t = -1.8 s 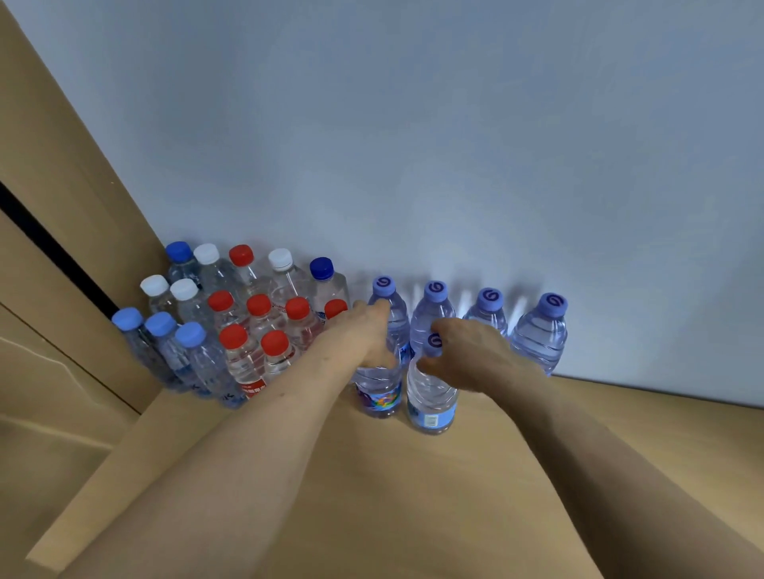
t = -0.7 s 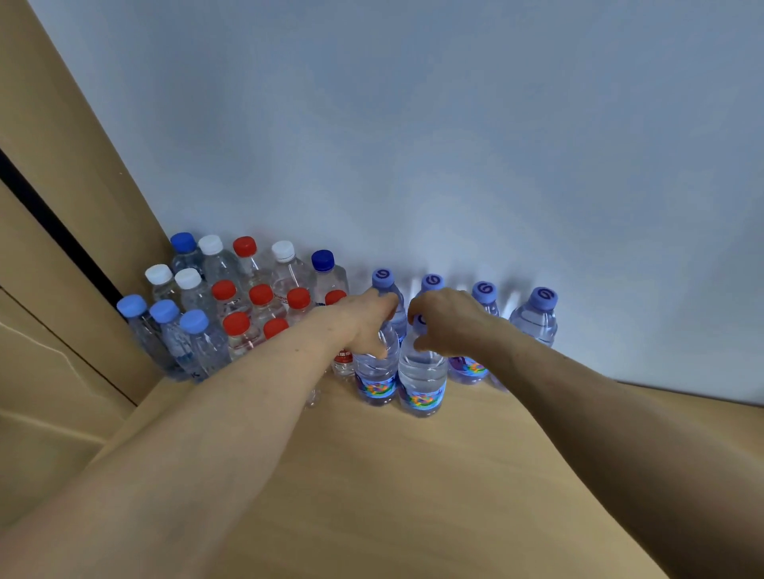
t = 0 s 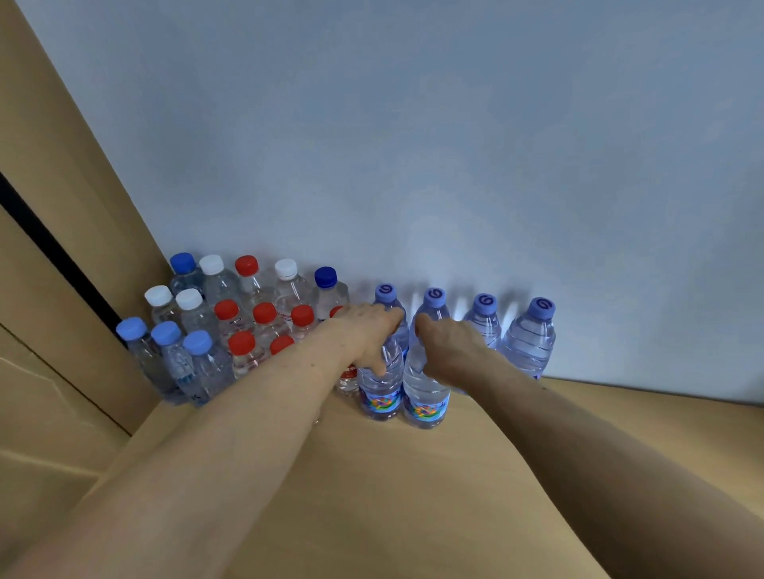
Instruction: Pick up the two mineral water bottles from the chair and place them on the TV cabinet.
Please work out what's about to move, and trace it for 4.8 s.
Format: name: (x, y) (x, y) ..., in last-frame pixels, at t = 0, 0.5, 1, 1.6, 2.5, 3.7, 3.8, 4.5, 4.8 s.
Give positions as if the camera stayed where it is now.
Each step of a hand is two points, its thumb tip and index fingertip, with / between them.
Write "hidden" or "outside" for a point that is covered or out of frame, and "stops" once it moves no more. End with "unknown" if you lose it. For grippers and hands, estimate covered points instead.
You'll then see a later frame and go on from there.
purple-capped water bottle: (426, 383) (422, 383) (420, 384) (420, 382) (400, 412) hidden hidden hidden hidden
left hand: (384, 369)/(391, 330) (377, 360)/(399, 326) (370, 346)/(396, 323) (374, 345)/(399, 322) (384, 363)/(409, 325) unknown
right hand: (430, 346)/(423, 324) (429, 369)/(421, 330) (425, 356)/(420, 326) (426, 356)/(421, 326) (442, 411)/(451, 367) unknown

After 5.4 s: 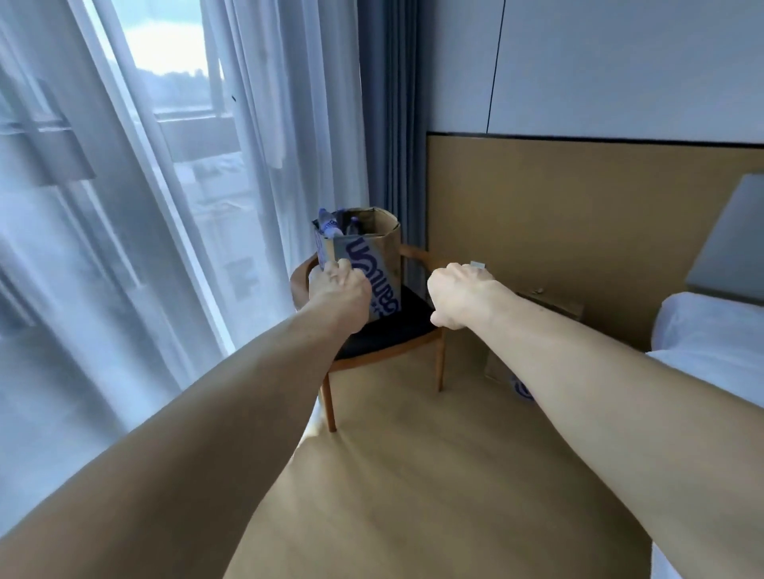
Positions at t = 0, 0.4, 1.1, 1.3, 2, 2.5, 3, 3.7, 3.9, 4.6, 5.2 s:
purple-capped water bottle: hidden hidden hidden hidden (357, 229) (351, 242) (354, 241) (350, 217) (346, 222) (331, 226) (335, 225)
left hand: (346, 307)/(350, 277) (376, 246)/(378, 224) (390, 222)/(383, 208) (375, 221)/(365, 211) (341, 223)/(332, 217) (337, 223)/(322, 211) (343, 224)/(322, 209) (351, 213)/(332, 219) (350, 222)/(336, 222) (350, 224)/(330, 230) (355, 225)/(329, 231)
right hand: (442, 312)/(439, 301) (439, 244)/(440, 237) (423, 202)/(420, 199) (410, 205)/(408, 202) (372, 226)/(372, 225) (363, 240)/(358, 236) (366, 236)/(359, 237) (349, 216)/(351, 213) (346, 221)/(344, 216) (325, 227)/(318, 226) (337, 233)/(323, 230)

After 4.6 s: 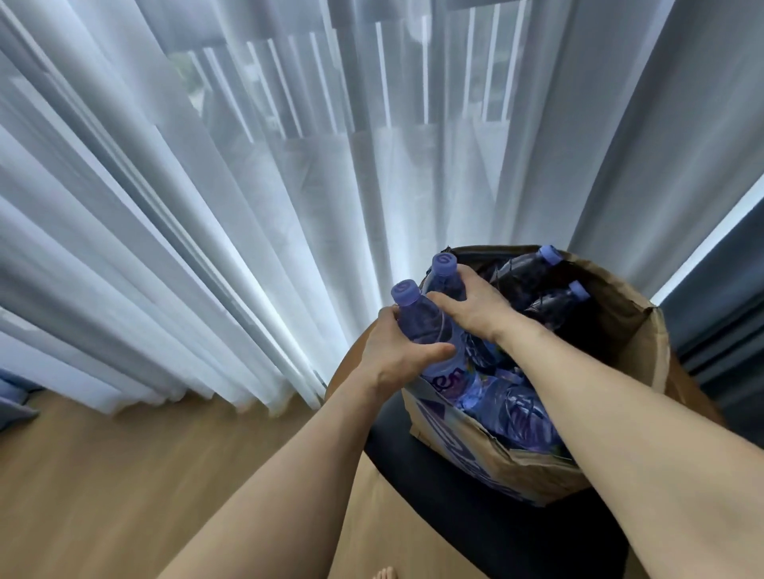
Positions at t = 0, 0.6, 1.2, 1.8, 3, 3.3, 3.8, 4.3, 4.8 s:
purple-capped water bottle: (432, 340) (438, 345) (435, 312) (206, 370) outside outside hidden hidden hidden
purple-capped water bottle: (454, 298) (454, 307) (501, 305) (314, 378) outside outside outside hidden hidden
left hand: (460, 348)/(429, 313) (466, 362)/(427, 313) (463, 336)/(425, 295) (205, 400)/(154, 375) unknown
right hand: (424, 297)/(433, 277) (435, 332)/(424, 297) (473, 296)/(500, 262) (276, 398)/(294, 329) outside outside unknown

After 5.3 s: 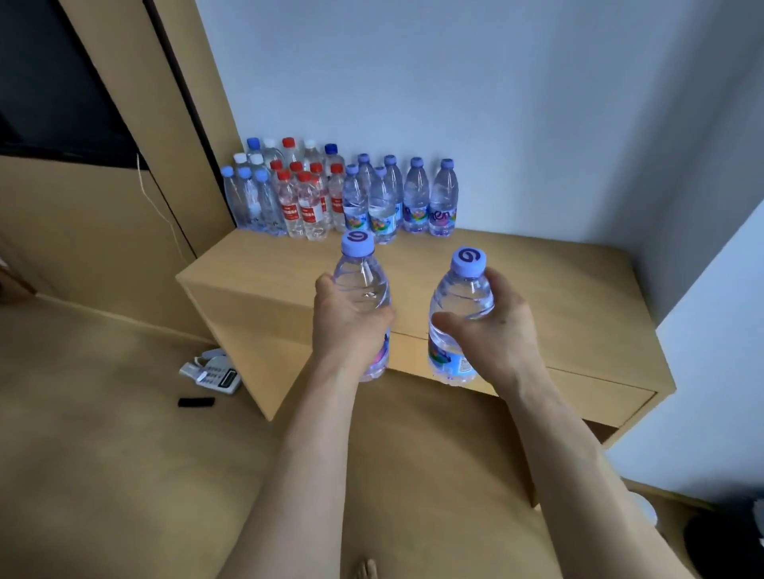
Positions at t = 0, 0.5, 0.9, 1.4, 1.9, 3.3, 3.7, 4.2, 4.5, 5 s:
purple-capped water bottle: (363, 303) (356, 241) (384, 226) (409, 226) (417, 218) (412, 222) (416, 218) (410, 216) stops
purple-capped water bottle: (460, 315) (407, 240) (425, 216) (441, 217) (444, 209) (445, 214) (444, 215) (445, 213) (444, 215) (442, 208)
purple-capped water bottle: (443, 198) (443, 198) (443, 198) (443, 198) (443, 198) (442, 190) (440, 180) stops
left hand: (392, 305)/(355, 281) (372, 234)/(349, 215) (399, 221)/(380, 202) (425, 220)/(406, 204) (434, 211)/(414, 196) (423, 200)/(424, 197) (430, 193)/(424, 190) (422, 195)/(416, 189) (423, 197)/(417, 191) (423, 197)/(418, 185)
right hand: (436, 316)/(459, 274) (390, 240)/(413, 214) (410, 214)/(428, 195) (430, 215)/(442, 199) (436, 213)/(446, 193) (439, 170)/(448, 164) (446, 193)/(446, 196) (442, 190)/(451, 192) (439, 193)/(449, 194) (439, 179)/(450, 178)

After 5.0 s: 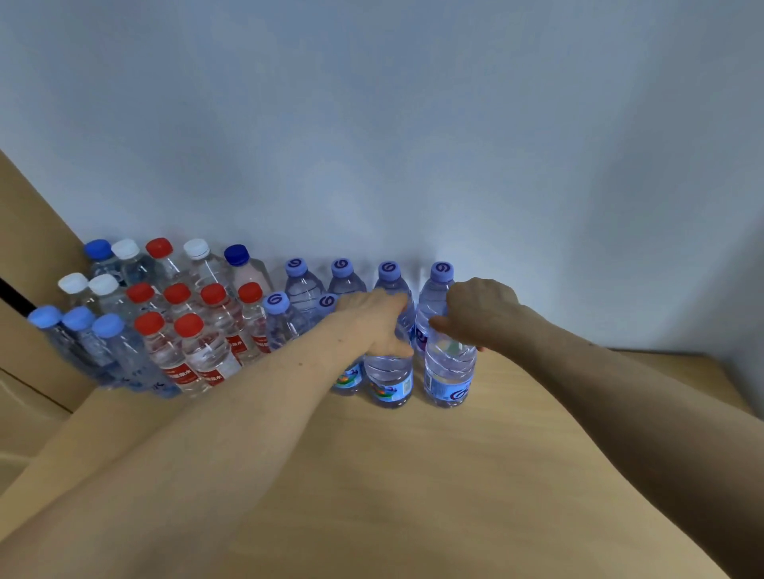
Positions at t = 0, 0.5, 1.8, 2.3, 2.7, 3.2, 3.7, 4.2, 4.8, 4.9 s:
purple-capped water bottle: (345, 370) (345, 370) (345, 370) (345, 370) (339, 353) (336, 359) (333, 327) (333, 327) hidden hidden
purple-capped water bottle: (389, 364) (394, 364) (387, 358) (388, 359) (384, 350) (384, 350) (399, 361) (395, 328) stops
purple-capped water bottle: (449, 361) (452, 358) (432, 356) (436, 357) (433, 357) (427, 360) (426, 361) (419, 409) stops
left hand: (412, 342)/(396, 311) (421, 334)/(397, 317) (384, 344)/(382, 321) (390, 347)/(395, 301) (327, 343)/(334, 299) (352, 331)/(369, 281) (380, 331)/(398, 295) (434, 346)/(459, 302) unknown
right hand: (436, 311)/(459, 314) (453, 337)/(451, 318) (428, 337)/(442, 312) (434, 343)/(441, 310) (423, 346)/(429, 303) (421, 345)/(437, 310) (423, 348)/(437, 299) (499, 374)/(509, 340) unknown

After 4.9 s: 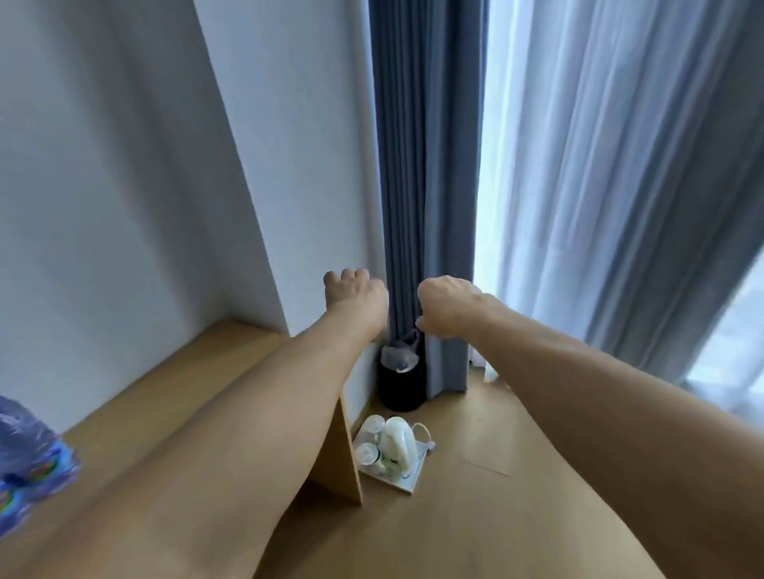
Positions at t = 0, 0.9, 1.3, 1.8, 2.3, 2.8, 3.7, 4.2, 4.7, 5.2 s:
left hand: (362, 314)/(368, 292) outside outside unknown
right hand: (430, 313)/(434, 314) outside outside unknown

